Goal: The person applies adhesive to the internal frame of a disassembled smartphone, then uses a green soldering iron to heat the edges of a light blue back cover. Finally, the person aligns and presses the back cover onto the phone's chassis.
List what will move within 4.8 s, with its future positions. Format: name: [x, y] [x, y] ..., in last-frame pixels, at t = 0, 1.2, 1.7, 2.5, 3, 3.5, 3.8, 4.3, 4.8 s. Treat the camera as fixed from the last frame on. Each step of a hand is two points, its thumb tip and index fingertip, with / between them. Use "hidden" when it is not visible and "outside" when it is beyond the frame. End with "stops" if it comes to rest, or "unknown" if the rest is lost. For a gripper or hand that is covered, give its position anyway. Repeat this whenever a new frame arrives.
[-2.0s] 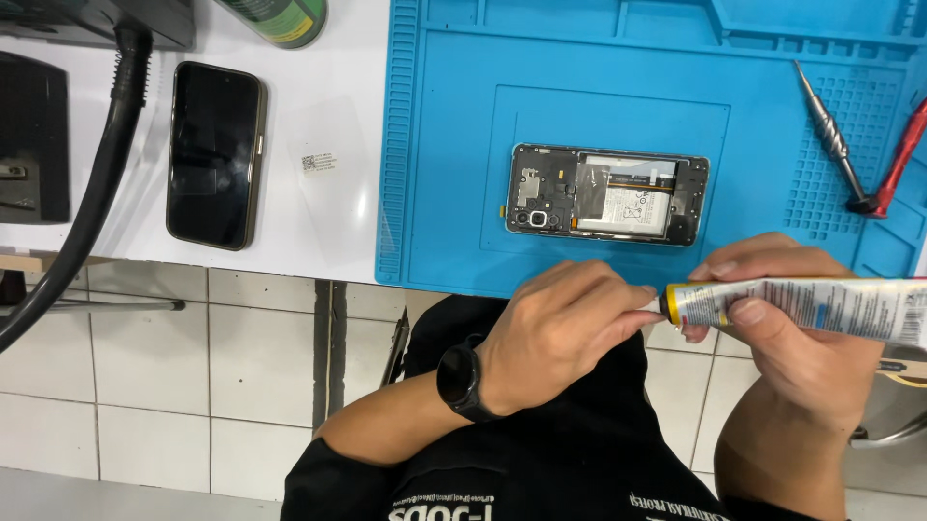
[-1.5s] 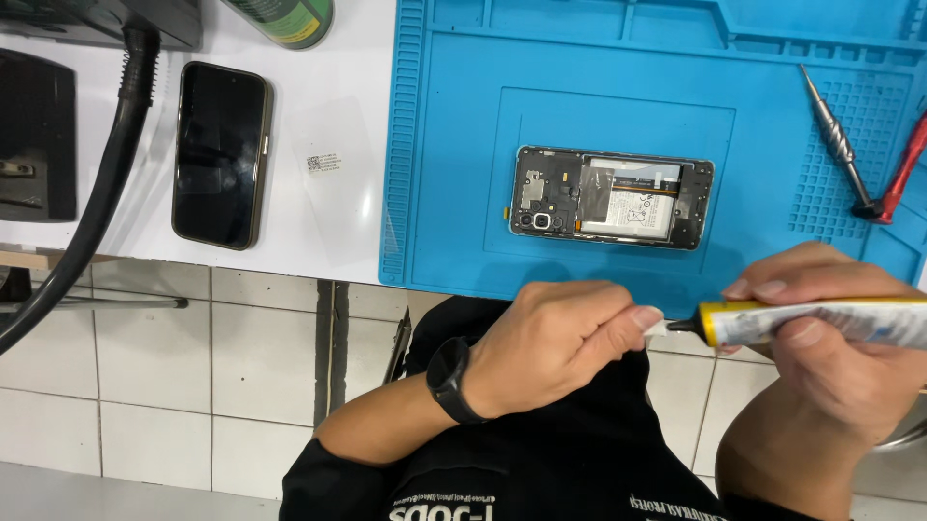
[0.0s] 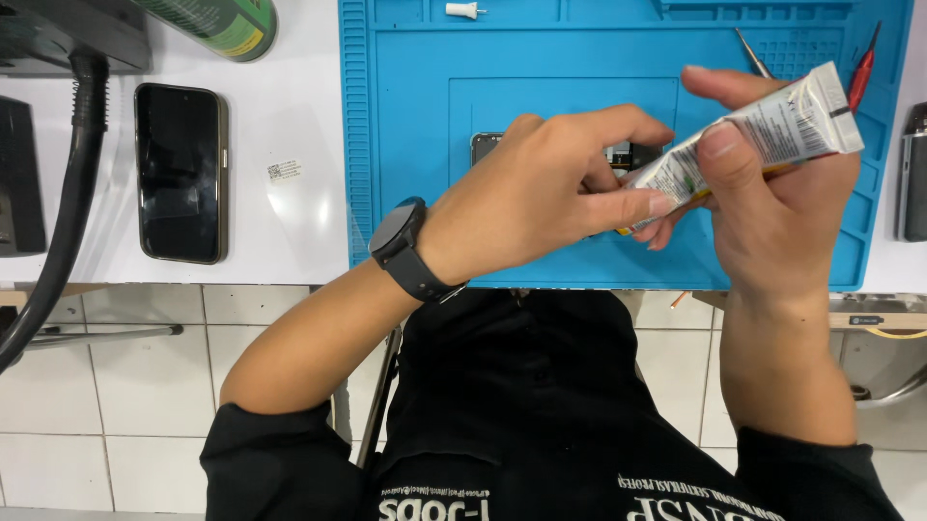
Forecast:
yellow and silver adhesive tube: [739, 149] [774, 172] [738, 188] [720, 185] [718, 186] [725, 186] [731, 185] [743, 186] [757, 187]
left hand: [672, 216]/[671, 170] [693, 158]/[717, 132] [703, 231]/[691, 200] [678, 214]/[646, 196] [678, 212]/[644, 195] [684, 214]/[652, 197] [687, 215]/[658, 197] [693, 213]/[671, 200] [711, 220]/[686, 199]
right hand: [713, 134]/[692, 88] [793, 205]/[761, 147] [743, 218]/[727, 184] [712, 206]/[709, 184] [709, 204]/[709, 191] [710, 196]/[713, 192] [716, 199]/[720, 191] [727, 198]/[735, 195] [739, 199]/[751, 198]

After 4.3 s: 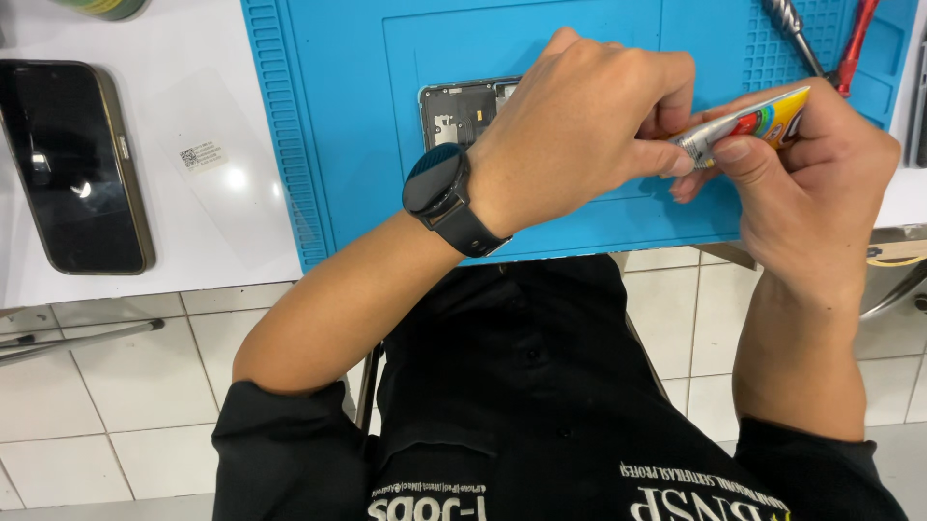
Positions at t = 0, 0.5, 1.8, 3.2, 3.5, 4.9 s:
yellow and silver adhesive tube: [742, 126] [757, 125] [775, 89] [770, 40] [737, 44] [700, 37]
left hand: [684, 163]/[657, 150] [704, 170]/[675, 147] [726, 132]/[696, 110] [725, 77]/[703, 61] [714, 69]/[690, 55] [677, 46]/[646, 45]
right hand: [722, 142]/[731, 136] [737, 141]/[748, 138] [749, 96]/[757, 97] [756, 35]/[730, 58] [755, 24]/[738, 43] outside/[700, 6]

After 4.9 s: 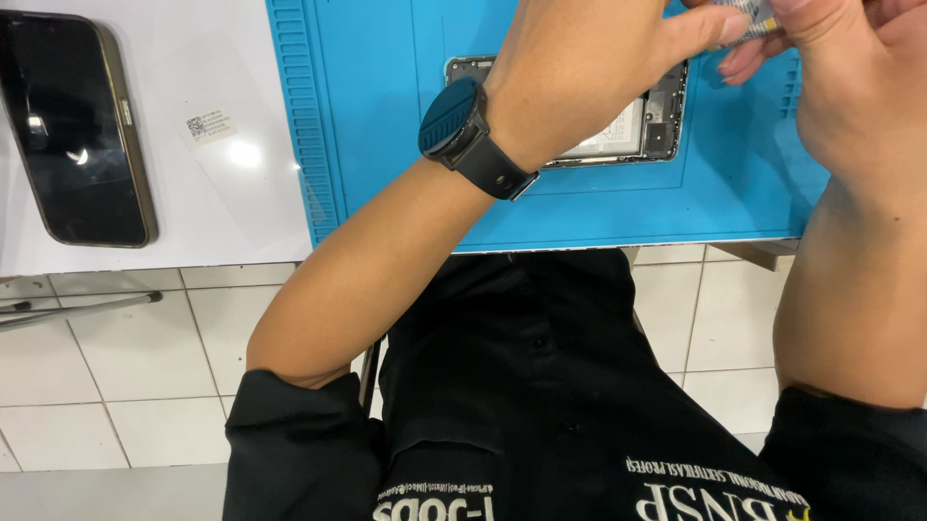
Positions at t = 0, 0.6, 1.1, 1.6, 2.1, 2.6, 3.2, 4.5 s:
yellow and silver adhesive tube: [756, 14] [728, 6] [700, 6] [668, 8] [640, 11] [615, 9] [587, 9] [535, 15]

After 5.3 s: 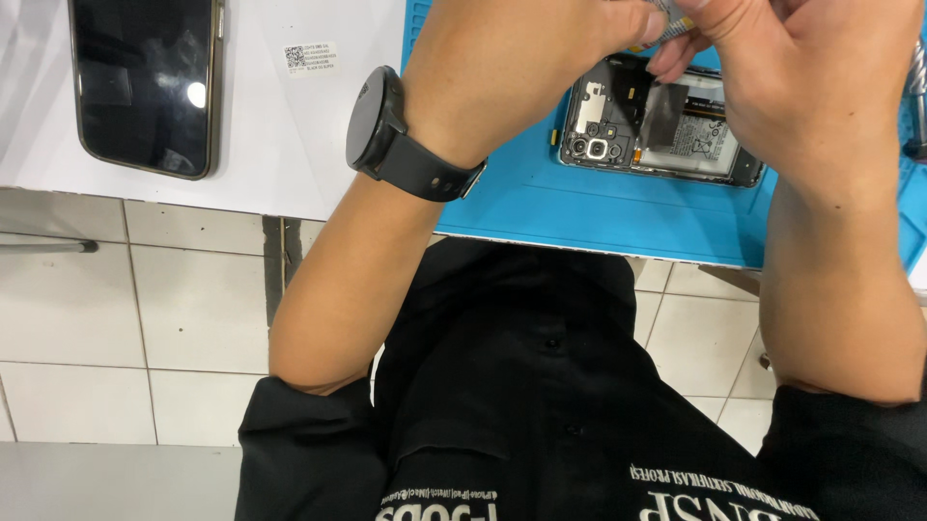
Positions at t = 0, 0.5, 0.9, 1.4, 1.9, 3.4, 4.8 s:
yellow and silver adhesive tube: [672, 17] [657, 17] [679, 15] [690, 25] [677, 50] [678, 96] [752, 111]
left hand: [637, 13]/[589, 39] [621, 32]/[590, 47] [634, 51]/[616, 52] [632, 82]/[610, 54] [626, 102]/[596, 89] [635, 148]/[604, 133] [699, 160]/[680, 142]
right hand: outside/[679, 9] outside/[671, 9] [659, 3]/[660, 40] [642, 34]/[662, 56] [638, 58]/[661, 68] [639, 120]/[662, 108] [709, 123]/[729, 122]

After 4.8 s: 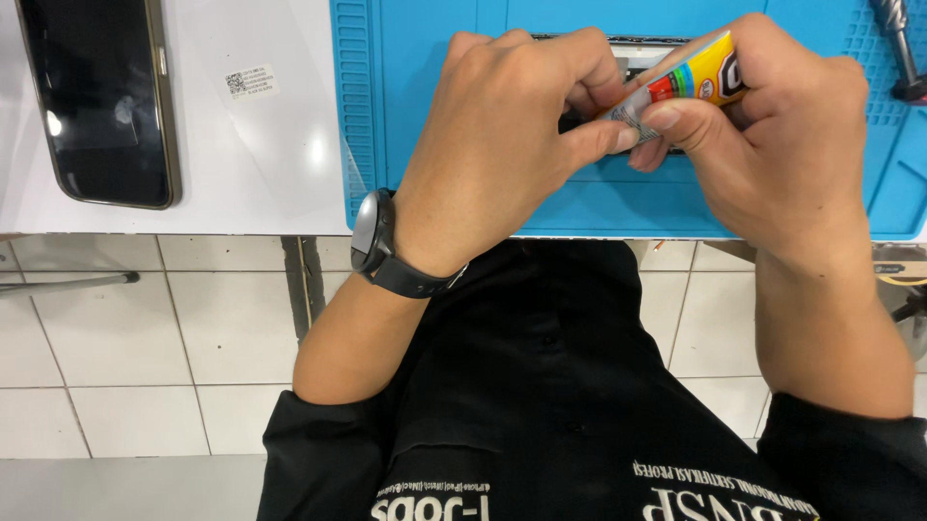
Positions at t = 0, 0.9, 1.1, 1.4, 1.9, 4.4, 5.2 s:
yellow and silver adhesive tube: [678, 84] [734, 91] [744, 91] [760, 93] [793, 97] outside outside
left hand: [632, 141]/[603, 125] [675, 144]/[660, 123] [682, 143]/[672, 120] [698, 142]/[688, 122] [729, 147]/[722, 123] outside outside
right hand: [638, 102]/[664, 98] [689, 109]/[717, 107] [695, 110]/[724, 112] [715, 112]/[739, 112] [747, 122]/[766, 118] outside outside

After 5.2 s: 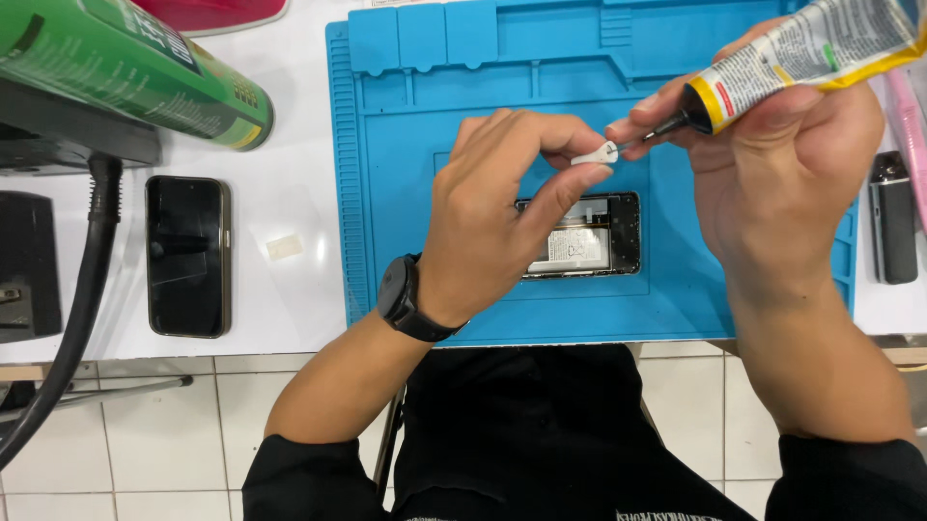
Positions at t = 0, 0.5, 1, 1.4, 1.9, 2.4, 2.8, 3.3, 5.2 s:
yellow and silver adhesive tube: [804, 55] [738, 96] [740, 98] [735, 98] [731, 99] [724, 113] [702, 103] [660, 113] [533, 68]
small white tube cap: [595, 155] [587, 175] [587, 174] [586, 173] [586, 173] [582, 175] [596, 164] [576, 168] hidden
left hand: [603, 172]/[595, 167] [594, 190]/[586, 184] [594, 190]/[586, 180] [591, 188]/[586, 182] [591, 188]/[585, 182] [590, 189]/[580, 188] [596, 200]/[579, 147] [573, 187]/[572, 197] [518, 171]/[502, 191]
right hand: [795, 107]/[722, 71] [750, 137]/[693, 130] [743, 142]/[706, 98] [750, 138]/[699, 117] [743, 146]/[700, 106] [711, 173]/[672, 136] [687, 162]/[655, 128] [641, 170]/[615, 127] unknown

